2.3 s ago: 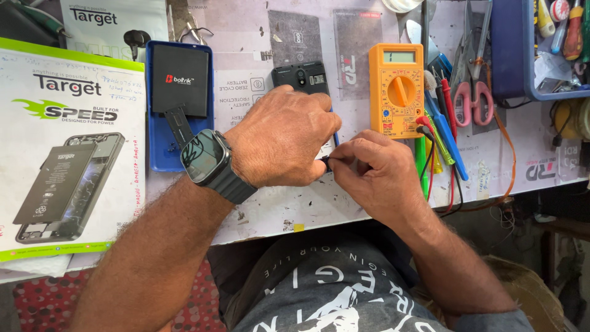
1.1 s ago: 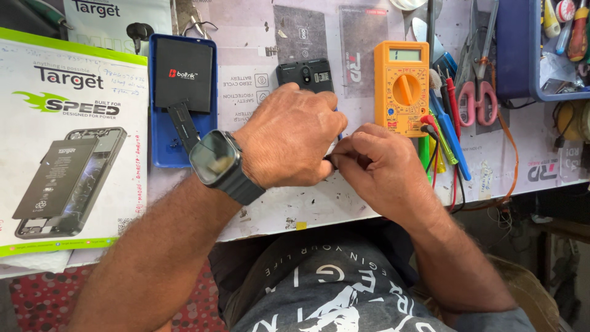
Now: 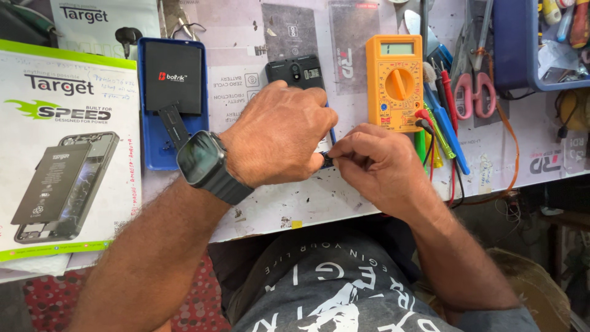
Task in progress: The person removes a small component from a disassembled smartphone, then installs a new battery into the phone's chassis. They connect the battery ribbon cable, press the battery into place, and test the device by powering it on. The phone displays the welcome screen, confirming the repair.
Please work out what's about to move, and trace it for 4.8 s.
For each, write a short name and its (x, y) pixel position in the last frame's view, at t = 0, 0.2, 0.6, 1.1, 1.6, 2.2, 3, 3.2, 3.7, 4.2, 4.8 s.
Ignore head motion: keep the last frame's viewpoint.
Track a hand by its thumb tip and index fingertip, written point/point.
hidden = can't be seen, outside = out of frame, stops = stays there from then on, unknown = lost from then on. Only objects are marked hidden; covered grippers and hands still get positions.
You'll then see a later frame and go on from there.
left hand: (311, 155)/(315, 138) (309, 153)/(322, 150) (317, 152)/(324, 153) (307, 153)/(315, 150) (312, 160)/(317, 161) (316, 158)/(316, 154) (310, 157)/(317, 152) (312, 155)/(316, 150) (311, 155)/(315, 149) (311, 153)/(317, 143) (312, 151)/(318, 141)
right hand: (340, 162)/(335, 155) (342, 163)/(335, 153) (340, 168)/(337, 155) (334, 174)/(336, 153) (330, 173)/(328, 158) (329, 170)/(324, 157) (331, 168)/(334, 153) (329, 169)/(327, 161) (331, 172)/(324, 158) (334, 172)/(326, 164) (333, 173)/(324, 159)

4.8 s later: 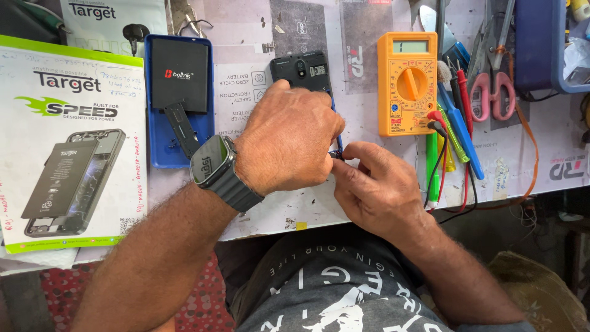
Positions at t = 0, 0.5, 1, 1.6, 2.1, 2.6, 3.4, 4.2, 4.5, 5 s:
left hand: (320, 154)/(326, 144) (321, 159)/(325, 143) (326, 159)/(325, 145) (318, 154)/(315, 149) (316, 157)/(314, 147) (317, 158)/(317, 147) (317, 156)/(320, 143) (315, 154)/(316, 144) stops
right hand: (341, 177)/(332, 163) (341, 175)/(340, 154) (344, 178)/(342, 157) (345, 179)/(334, 164) (341, 177)/(342, 160) (339, 177)/(338, 169) (344, 182)/(343, 167) (339, 181)/(327, 168) (340, 183)/(329, 167) (339, 180)/(339, 165)

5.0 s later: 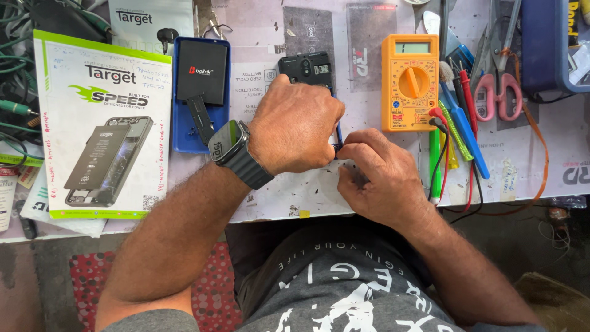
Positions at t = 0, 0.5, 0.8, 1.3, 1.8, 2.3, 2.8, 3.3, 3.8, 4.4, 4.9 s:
blue smartphone with back cover removed: (312, 105) (313, 105) (313, 105) (314, 116) (313, 113) (302, 106) (306, 104) (315, 149) (305, 144) (304, 140) (306, 139)
left hand: (327, 150)/(323, 133) (323, 147)/(324, 133) (324, 148)/(325, 132) (302, 130)/(298, 112) (305, 187)/(296, 169) (303, 191)/(298, 152) (301, 198)/(299, 152) (332, 179)/(336, 139) (320, 177)/(324, 149) (320, 177)/(327, 147) (333, 192)/(328, 143)
right hand: (344, 170)/(343, 153) (345, 169)/(344, 152) (346, 170)/(345, 151) (357, 158)/(356, 141) (335, 145)/(348, 118) (326, 117)/(337, 110) (337, 110)/(345, 102) (357, 151)/(351, 134) (364, 182)/(341, 154) (348, 190)/(339, 160) (348, 189)/(341, 159)

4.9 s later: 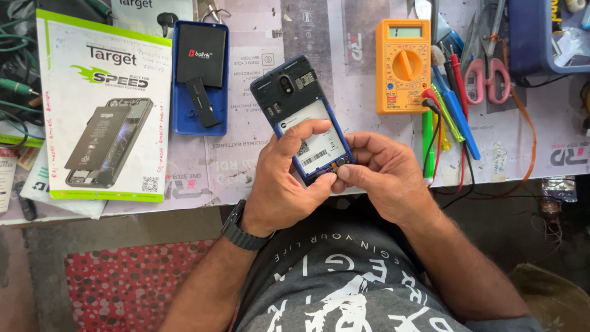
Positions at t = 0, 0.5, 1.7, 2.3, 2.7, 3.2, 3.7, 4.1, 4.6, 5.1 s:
blue smartphone with back cover removed: (301, 121) (302, 118) (305, 120) (306, 123) (307, 124) (311, 127) (312, 126) (315, 125) stops
left hand: (328, 173)/(323, 123) (324, 175)/(325, 127) (327, 178)/(326, 127) (330, 180)/(328, 128) (329, 182)/(328, 130) (308, 174)/(330, 135) (309, 177)/(330, 141) (322, 176)/(332, 138) (320, 183)/(334, 140) (322, 183)/(337, 144)
right hand: (343, 171)/(335, 143) (349, 165)/(335, 146) (340, 169)/(336, 148) (338, 171)/(334, 149) (340, 171)/(334, 149) (348, 172)/(336, 148) (352, 170)/(342, 146) (357, 168)/(346, 145) (348, 183)/(345, 142) (343, 184)/(343, 145)

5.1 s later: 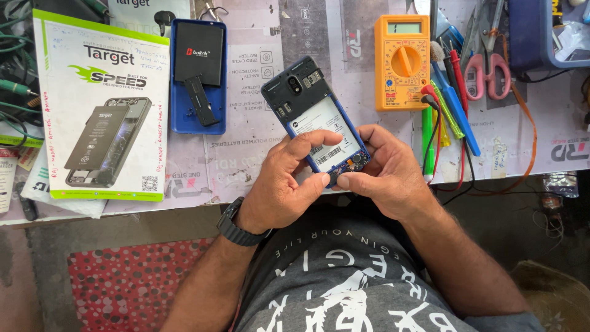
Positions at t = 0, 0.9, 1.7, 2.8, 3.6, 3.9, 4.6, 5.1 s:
blue smartphone with back cover removed: (316, 121) (317, 122) (316, 121) (311, 119) (315, 122) (314, 122) (327, 121) (310, 141)
left hand: (322, 177)/(336, 139) (323, 182)/(336, 142) (328, 177)/(337, 143) (326, 174)/(333, 141) (329, 177)/(335, 142) (329, 177)/(336, 142) (320, 181)/(255, 101) (328, 159)/(349, 123)
right hand: (343, 178)/(342, 140) (340, 181)/(341, 143) (342, 167)/(341, 144) (358, 158)/(341, 141) (351, 164)/(341, 147) (353, 164)/(340, 144) (373, 159)/(357, 142) (359, 174)/(342, 159)

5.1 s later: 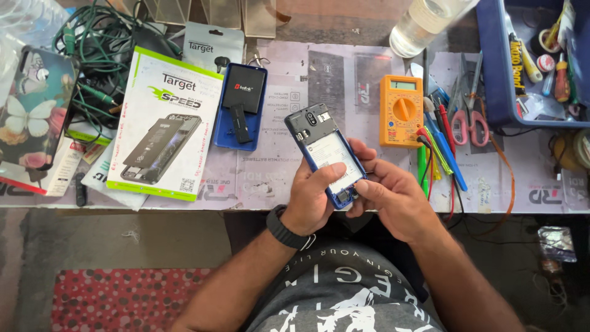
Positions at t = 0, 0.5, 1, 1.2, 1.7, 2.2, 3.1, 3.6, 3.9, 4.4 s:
blue smartphone with back cover removed: (325, 155) (326, 141) (330, 140) (333, 139) (338, 137) (339, 132) (348, 130) (359, 134) (354, 141) (347, 152)
left hand: (340, 165)/(355, 144) (358, 173)/(323, 121) (362, 167)/(309, 103) (363, 173)/(313, 110) (368, 172)/(316, 114) (380, 165)/(312, 111) (386, 161)/(316, 104) (367, 165)/(321, 104) (345, 140)/(345, 113) (341, 143)/(348, 118)
right hand: (362, 182)/(348, 173) (349, 158)/(346, 149) (342, 150)/(339, 146) (344, 147)/(340, 145) (350, 145)/(347, 142) (354, 139)/(350, 137) (361, 144)/(366, 134) (385, 136)/(383, 121) (381, 143)/(379, 127) (369, 142)/(365, 143)

